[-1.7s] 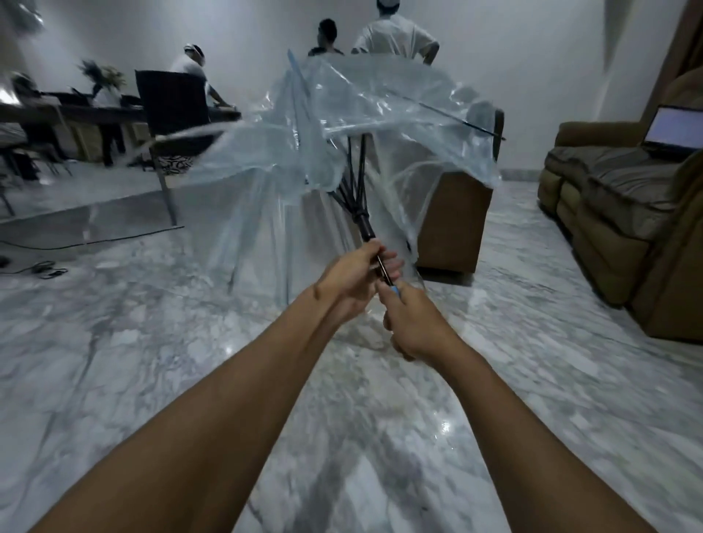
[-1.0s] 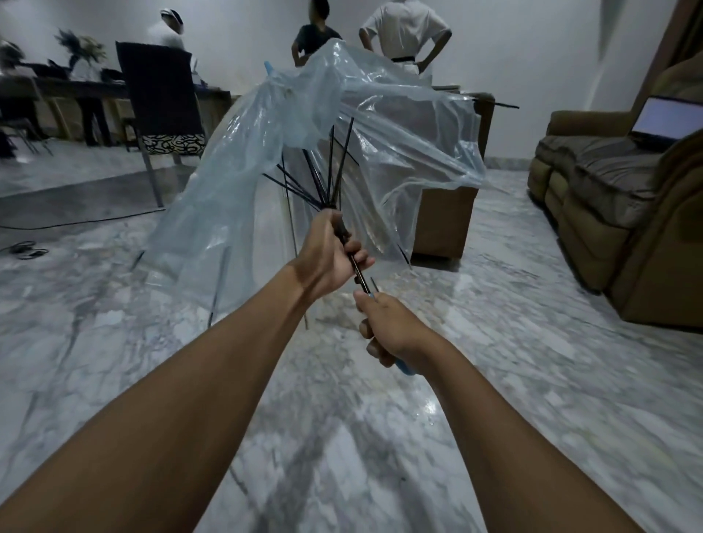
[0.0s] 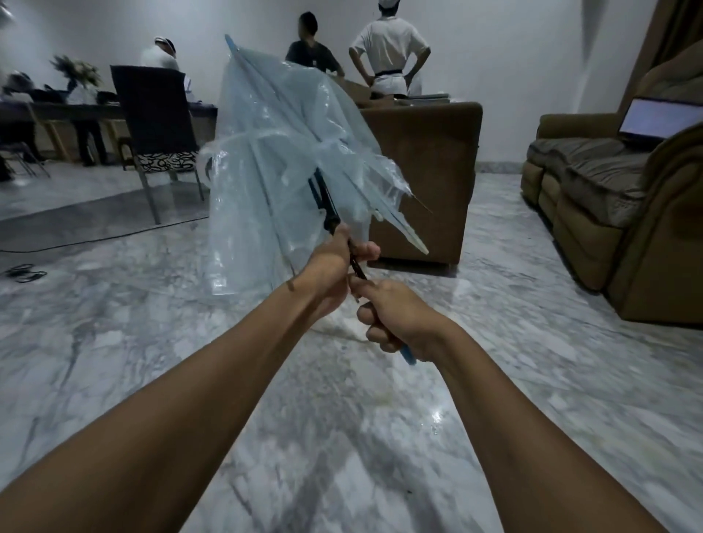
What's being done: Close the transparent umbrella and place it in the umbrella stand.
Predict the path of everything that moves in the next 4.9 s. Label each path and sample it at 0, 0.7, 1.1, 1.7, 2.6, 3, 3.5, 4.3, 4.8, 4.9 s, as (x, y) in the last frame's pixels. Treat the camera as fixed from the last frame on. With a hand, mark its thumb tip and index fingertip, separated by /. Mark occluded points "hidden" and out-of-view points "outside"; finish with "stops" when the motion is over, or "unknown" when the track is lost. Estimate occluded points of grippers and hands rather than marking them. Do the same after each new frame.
transparent umbrella with blue handle: (297, 170) (257, 193) (262, 169) (286, 162) (344, 206) (300, 190) (333, 55) hidden hidden hidden
left hand: (342, 224)/(366, 241) (315, 223)/(319, 238) (323, 207)/(342, 223) (345, 213)/(370, 236) (389, 325)/(400, 305) (271, 227)/(268, 155) (312, 89)/(313, 62) unknown
right hand: (353, 273)/(357, 296) (354, 280)/(341, 295) (359, 265)/(344, 281) (359, 255)/(352, 269) (414, 277)/(399, 293) (415, 248)/(412, 280) (510, 40)/(511, 65) unknown

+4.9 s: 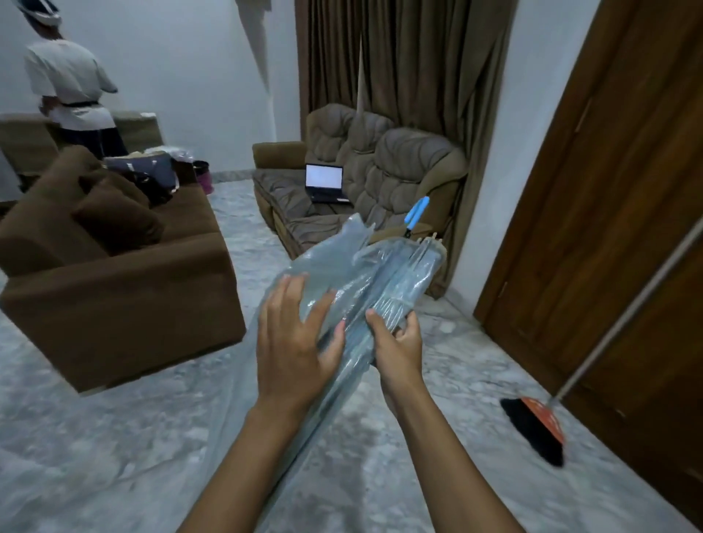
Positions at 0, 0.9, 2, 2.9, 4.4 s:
transparent umbrella with blue handle: (335, 335) (548, 316) outside outside outside
left hand: (338, 322)/(327, 292) (572, 342)/(545, 275) outside outside outside
right hand: (366, 310)/(382, 297) (557, 303)/(562, 288) outside outside outside

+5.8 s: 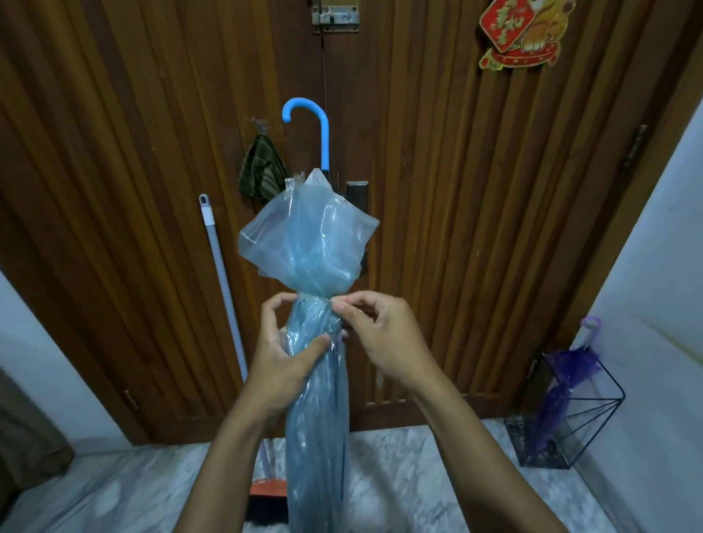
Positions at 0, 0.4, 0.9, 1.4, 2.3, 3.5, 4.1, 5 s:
transparent umbrella with blue handle: (316, 335) (315, 336) (327, 334) (315, 325) (311, 321) (291, 322) (289, 337) (282, 330)
left hand: (329, 337)/(303, 297) (324, 324)/(302, 284) (331, 310)/(316, 279) (339, 330)/(317, 272) (327, 328)/(317, 277) (303, 336)/(288, 292) (276, 317)/(280, 296) (294, 328)/(279, 297)
right hand: (333, 302)/(328, 302) (337, 291)/(335, 296) (337, 286)/(342, 290) (332, 288)/(329, 287) (316, 278)/(323, 284) (321, 295)/(320, 299) (304, 292)/(306, 298) (308, 290)/(307, 296)

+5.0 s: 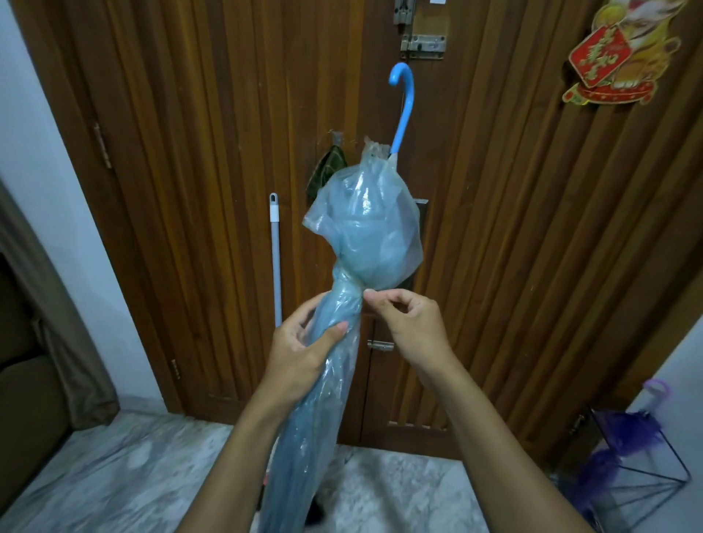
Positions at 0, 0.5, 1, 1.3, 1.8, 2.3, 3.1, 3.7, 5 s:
transparent umbrella with blue handle: (338, 324) (329, 335) (318, 334) (323, 330) (324, 332) (330, 338) (421, 321) (679, 348) outside
left hand: (350, 325)/(340, 294) (331, 306)/(337, 278) (350, 330)/(334, 286) (348, 335)/(332, 290) (343, 334)/(331, 289) (350, 332)/(340, 298) (395, 329)/(400, 309) (614, 306)/(619, 304) outside
right hand: (367, 292)/(365, 298) (343, 288)/(349, 291) (353, 292)/(348, 289) (356, 294)/(351, 289) (358, 295)/(349, 291) (356, 294)/(341, 298) (413, 316)/(410, 306) (621, 356)/(620, 341) outside

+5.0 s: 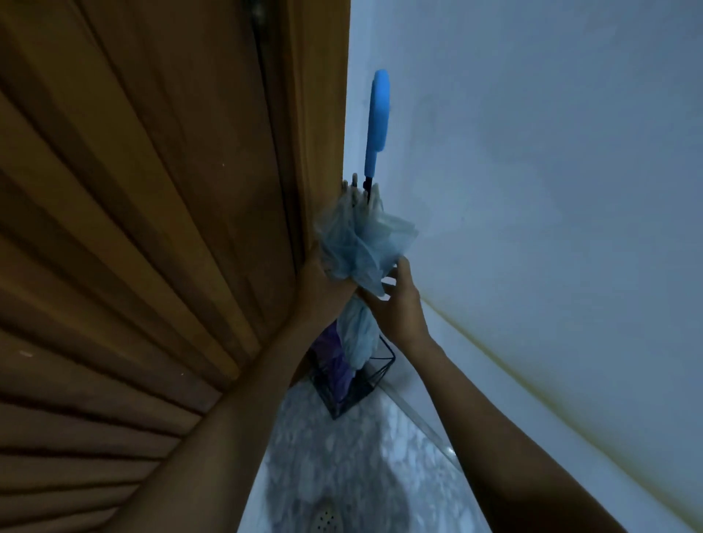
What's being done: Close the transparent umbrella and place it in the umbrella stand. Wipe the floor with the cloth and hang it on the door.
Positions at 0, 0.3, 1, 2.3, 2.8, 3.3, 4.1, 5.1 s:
transparent umbrella with blue handle: (360, 275) (366, 307) (361, 340) (359, 349) stops
left hand: (365, 276)/(341, 254) (353, 314)/(345, 296) (357, 344)/(346, 331) (284, 361)/(280, 355) unknown
right hand: (364, 290)/(386, 261) (364, 322)/(379, 299) (370, 346)/(375, 329) (326, 333)/(322, 317) unknown

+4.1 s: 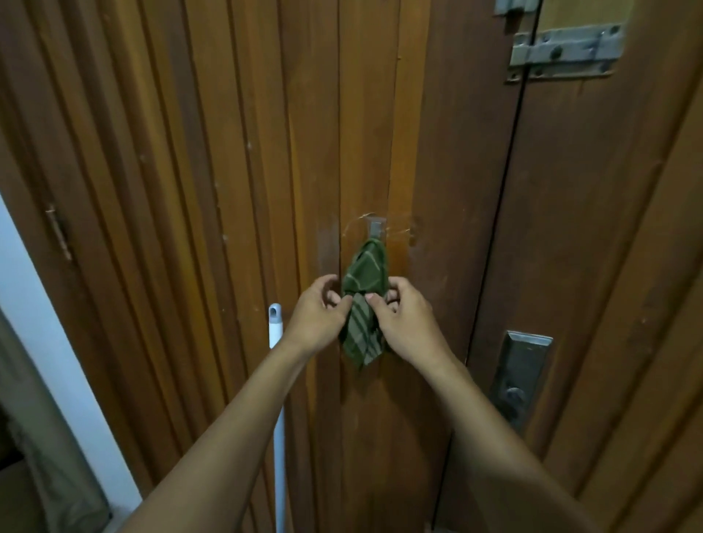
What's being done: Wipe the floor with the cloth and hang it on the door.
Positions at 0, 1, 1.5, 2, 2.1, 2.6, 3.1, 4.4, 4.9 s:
green striped cloth: (364, 299) outside hidden outside outside outside outside outside outside
left hand: (352, 294)/(345, 276) (493, 453)/(490, 461) unknown
right hand: (368, 288)/(377, 279) outside/(633, 531) unknown

